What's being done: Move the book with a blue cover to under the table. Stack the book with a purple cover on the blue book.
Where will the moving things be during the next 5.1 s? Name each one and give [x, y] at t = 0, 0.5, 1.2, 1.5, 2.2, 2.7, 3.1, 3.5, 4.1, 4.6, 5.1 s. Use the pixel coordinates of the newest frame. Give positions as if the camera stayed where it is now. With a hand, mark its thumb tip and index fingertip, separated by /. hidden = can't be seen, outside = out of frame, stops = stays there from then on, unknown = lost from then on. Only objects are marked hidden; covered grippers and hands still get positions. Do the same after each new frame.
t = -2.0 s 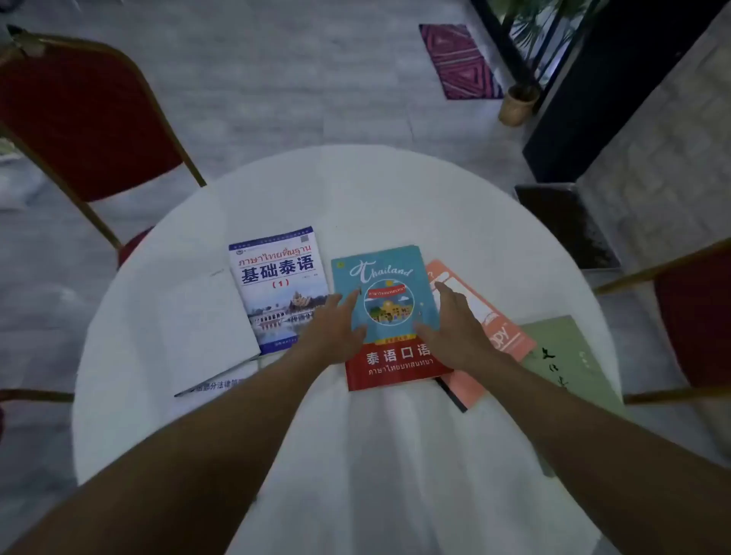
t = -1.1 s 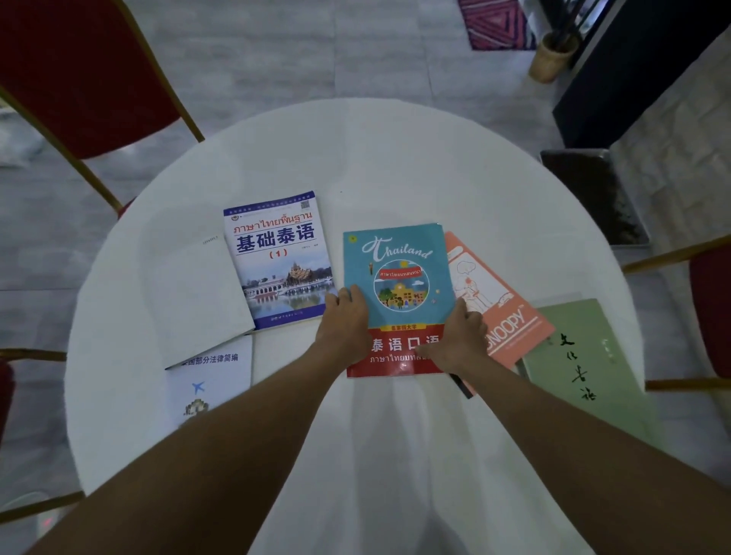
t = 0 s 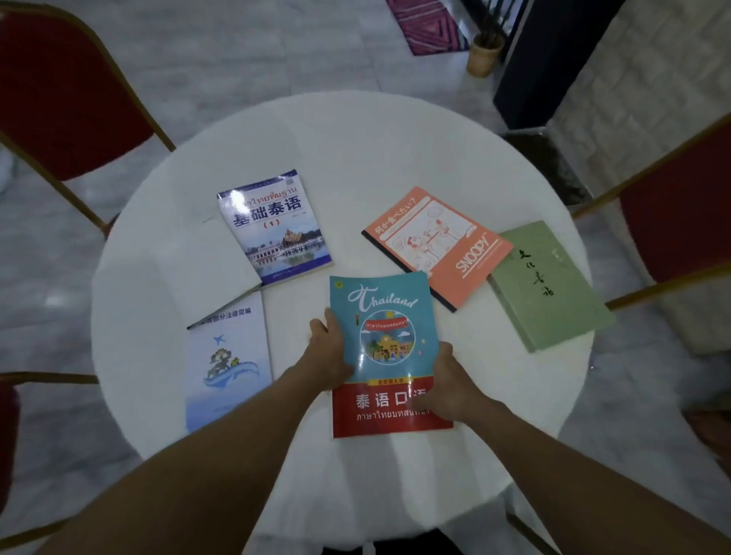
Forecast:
teal and red Thailand book: [386, 351] [381, 376] [387, 385] [387, 385] [387, 385] [387, 385] [387, 385] [387, 385] hidden hidden hidden
purple and white Thai textbook: [274, 228] [274, 228] [274, 228] [283, 228] [277, 235] [282, 223] [311, 221] [368, 293] [388, 371] [381, 371] [375, 369]
left hand: [361, 365]/[335, 308] [351, 390]/[329, 331] [354, 284]/[330, 264] [296, 268]/[281, 259] [272, 265]/[235, 257] [267, 239]/[243, 227] [282, 229]/[270, 220] [338, 322]/[328, 285] [355, 414]/[339, 370] [348, 398]/[329, 362] [341, 388]/[328, 354]
right hand: [402, 403]/[423, 352] [389, 425]/[440, 357] [402, 299]/[427, 269] [353, 275]/[367, 246] [313, 267]/[324, 233] [318, 270]/[326, 251] [331, 250]/[333, 247] [389, 310]/[401, 281] [418, 396]/[434, 366] [394, 382]/[422, 372] [387, 389]/[417, 380]

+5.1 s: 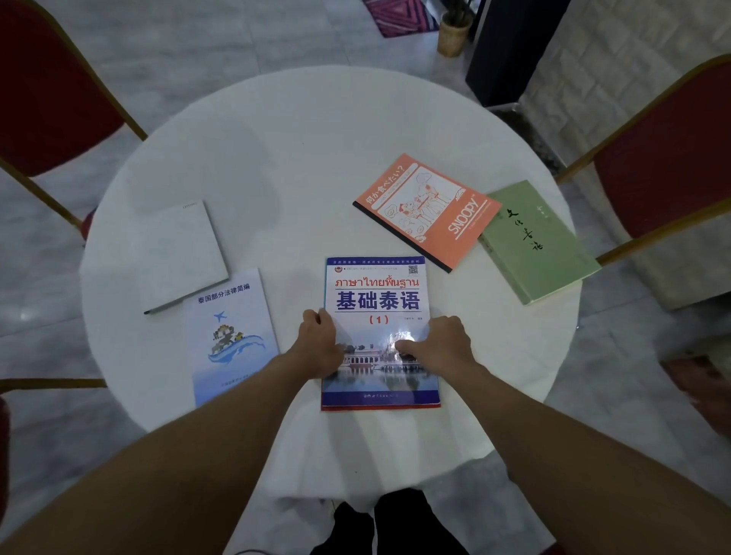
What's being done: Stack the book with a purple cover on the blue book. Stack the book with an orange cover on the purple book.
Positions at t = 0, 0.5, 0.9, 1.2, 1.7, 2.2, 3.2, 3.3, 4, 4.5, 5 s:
orange Snoopy notebook: [426, 211] [426, 211] [426, 211] [426, 211] [423, 207] [435, 201] [416, 228] [402, 252] [379, 330] stops
left hand: [348, 346]/[331, 317] [347, 347]/[329, 315] [362, 308]/[341, 267] [394, 249]/[370, 236] [419, 229]/[397, 214] [422, 226]/[406, 216] [384, 245]/[374, 228] [374, 263]/[362, 243] [342, 352]/[330, 319] stops
right hand: [393, 341]/[420, 332] [390, 341]/[419, 331] [409, 304]/[433, 291] [434, 247]/[456, 229] [448, 218]/[466, 189] [452, 222]/[477, 194] [439, 260]/[463, 229] [425, 283]/[447, 256] [395, 360]/[424, 333] stops

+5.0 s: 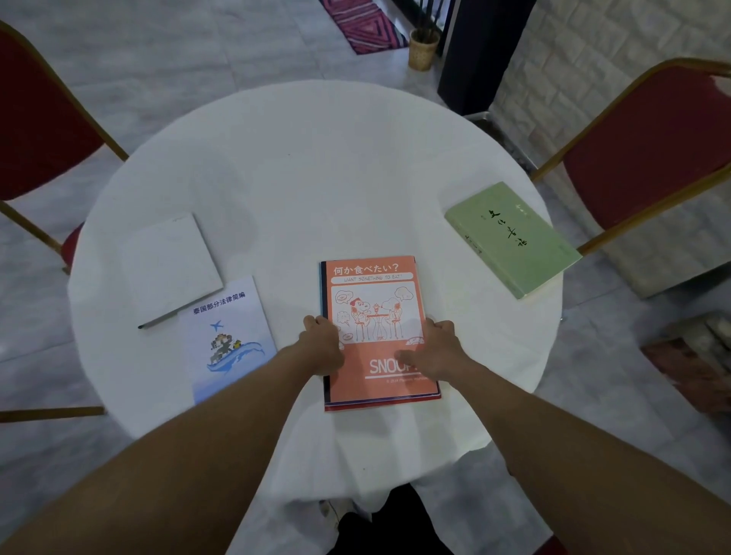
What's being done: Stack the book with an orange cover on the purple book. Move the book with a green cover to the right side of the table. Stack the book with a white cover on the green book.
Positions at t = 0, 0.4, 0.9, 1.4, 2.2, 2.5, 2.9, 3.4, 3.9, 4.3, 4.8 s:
green book with calligraphy: [511, 238] [511, 238] [511, 238] [511, 238] [491, 262] [488, 275] [487, 267] stops
left hand: [340, 351]/[325, 320] [339, 351]/[325, 318] [346, 340]/[323, 292] [449, 278]/[424, 259] [479, 272]/[450, 244] [466, 290]/[441, 258] [442, 257]/[424, 224] [368, 208]/[341, 183] [292, 205]/[267, 178] [260, 205]/[238, 177] [212, 242]/[188, 220]
right hand: [392, 351]/[415, 327] [392, 353]/[413, 328] [408, 335]/[422, 328] [488, 269]/[503, 253] [498, 282]/[530, 261] [496, 298]/[527, 274] [483, 247]/[500, 220] [417, 197]/[427, 174] [355, 188]/[372, 169] [330, 183]/[350, 165] [280, 222]/[298, 200]

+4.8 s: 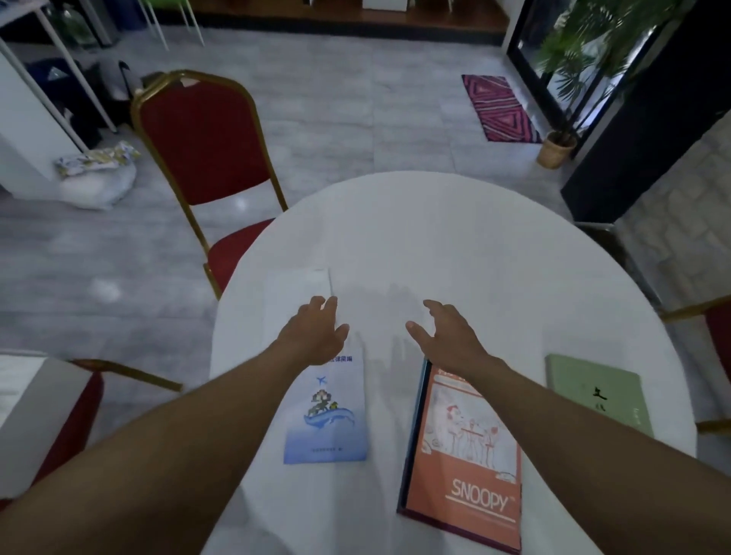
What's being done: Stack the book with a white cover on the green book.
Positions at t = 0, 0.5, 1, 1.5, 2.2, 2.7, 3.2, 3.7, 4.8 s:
plain white book: [296, 300] [296, 300] [296, 300] [296, 300] [296, 313] [288, 316] [293, 271] [443, 274] [565, 416]
light blue booklet with cartoon: [326, 400] [321, 402] [320, 409] [328, 411] [330, 409] [331, 411] [376, 369] [529, 368] [650, 447]
left hand: [348, 323]/[332, 294] [305, 388]/[282, 369] [303, 398]/[276, 369] [312, 401]/[287, 368] [293, 345]/[252, 340] [292, 344]/[256, 337] [293, 296]/[270, 279] [427, 286]/[416, 269] [566, 439]/[534, 417]
right hand: [408, 323]/[425, 302] [338, 390]/[359, 358] [341, 404]/[356, 379] [347, 402]/[365, 364] [334, 395]/[373, 360] [337, 397]/[357, 378] [385, 347]/[385, 332] [546, 347]/[551, 335] [667, 424]/[687, 412]

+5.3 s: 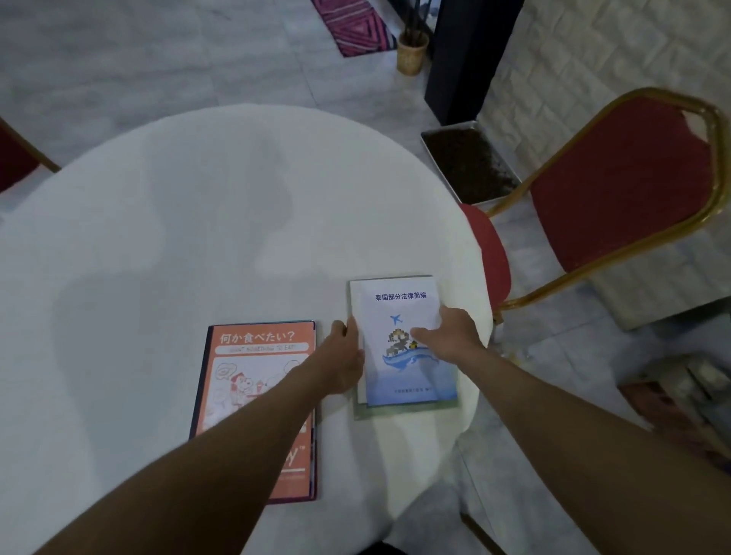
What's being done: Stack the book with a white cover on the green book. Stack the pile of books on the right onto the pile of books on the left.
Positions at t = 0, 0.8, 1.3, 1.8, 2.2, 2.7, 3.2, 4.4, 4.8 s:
orange Snoopy notebook: [254, 400] [254, 400] [254, 400] [255, 406] [256, 416] [223, 359] [222, 366] [223, 361] [187, 383]
left hand: [358, 347]/[345, 316] [364, 345]/[350, 327] [299, 342]/[287, 314] [227, 394]/[198, 368] [226, 405]/[210, 384] [191, 345]/[155, 316] [181, 351]/[158, 317] [175, 356]/[160, 324] [142, 368]/[139, 350]
right hand: [410, 328]/[432, 323] [409, 331]/[435, 324] [360, 326]/[384, 296] [280, 404]/[314, 373] [278, 407]/[312, 377] [253, 352]/[287, 312] [260, 356]/[286, 322] [256, 358]/[284, 327] [218, 369]/[247, 346]

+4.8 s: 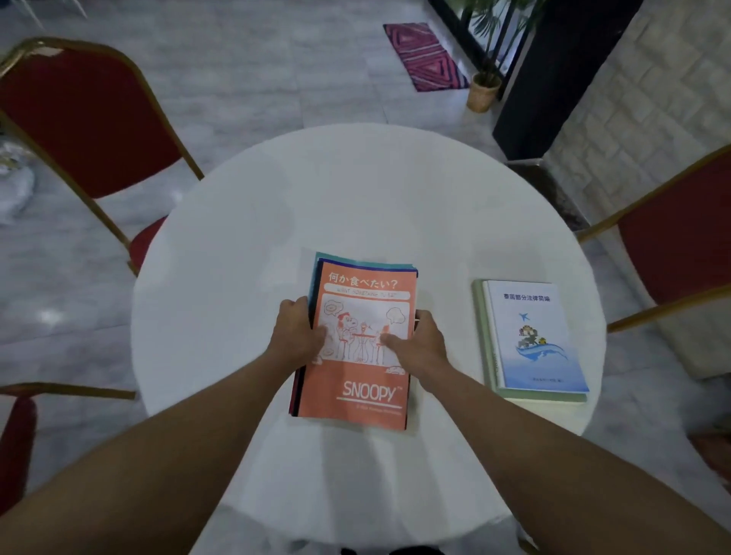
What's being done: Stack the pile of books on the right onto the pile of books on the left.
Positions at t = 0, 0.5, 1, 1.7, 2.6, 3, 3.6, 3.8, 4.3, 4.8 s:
orange Snoopy notebook: [360, 341] [330, 360] stops
green book with calligraphy: [485, 340] [485, 340] [485, 340] [485, 340] [524, 343] [539, 261] [543, 272] [541, 272] [544, 247] [495, 275]
plain white book: [493, 338] [493, 338] [493, 338] hidden [486, 334] [543, 269] [544, 282] [542, 281] [545, 253] hidden
light blue booklet with cartoon: [533, 335] [533, 335] [533, 335] [533, 335] [526, 340] [534, 305] [533, 313] [532, 311] [527, 307] [494, 337]
left hand: [323, 324]/[317, 310] [298, 344]/[286, 336] [339, 337]/[328, 309] [483, 330]/[460, 311] [508, 339]/[474, 323] [504, 306]/[498, 266] [502, 308]/[500, 264] [499, 306]/[499, 262] [495, 295]/[494, 258] [467, 321]/[449, 318]
right hand: [384, 334]/[404, 319] [354, 353]/[372, 339] [386, 336]/[412, 317] [525, 325]/[549, 316] [533, 340]/[543, 333] [536, 311]/[564, 281] [535, 317]/[569, 285] [535, 314]/[569, 282] [537, 310]/[570, 288] [506, 330]/[516, 323]

